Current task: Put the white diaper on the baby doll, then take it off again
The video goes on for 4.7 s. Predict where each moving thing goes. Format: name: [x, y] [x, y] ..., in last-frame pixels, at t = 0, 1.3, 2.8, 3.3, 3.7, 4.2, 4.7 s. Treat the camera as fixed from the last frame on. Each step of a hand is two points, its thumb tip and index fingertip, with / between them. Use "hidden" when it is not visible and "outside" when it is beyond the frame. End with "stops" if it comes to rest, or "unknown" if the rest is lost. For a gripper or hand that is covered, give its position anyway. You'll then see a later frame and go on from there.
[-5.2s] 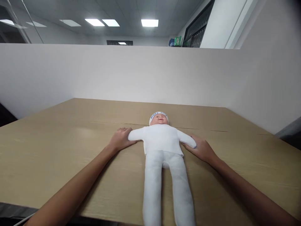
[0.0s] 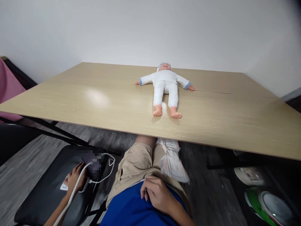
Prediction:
left hand: [84, 168]/[84, 163] [91, 163]/[82, 163] [89, 166]/[83, 162] [91, 165]/[84, 162] [93, 165]/[84, 162] [94, 163]/[83, 163] [88, 167]/[84, 163]

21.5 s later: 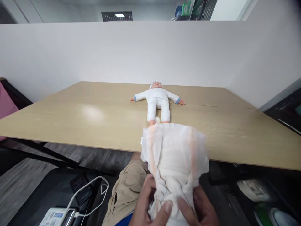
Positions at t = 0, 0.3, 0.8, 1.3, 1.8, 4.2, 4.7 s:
white diaper: [174, 176] [162, 164] [161, 162] [161, 160] [160, 160] [156, 116] [156, 116]
left hand: [164, 201]/[166, 185] [157, 176]/[156, 167] unknown

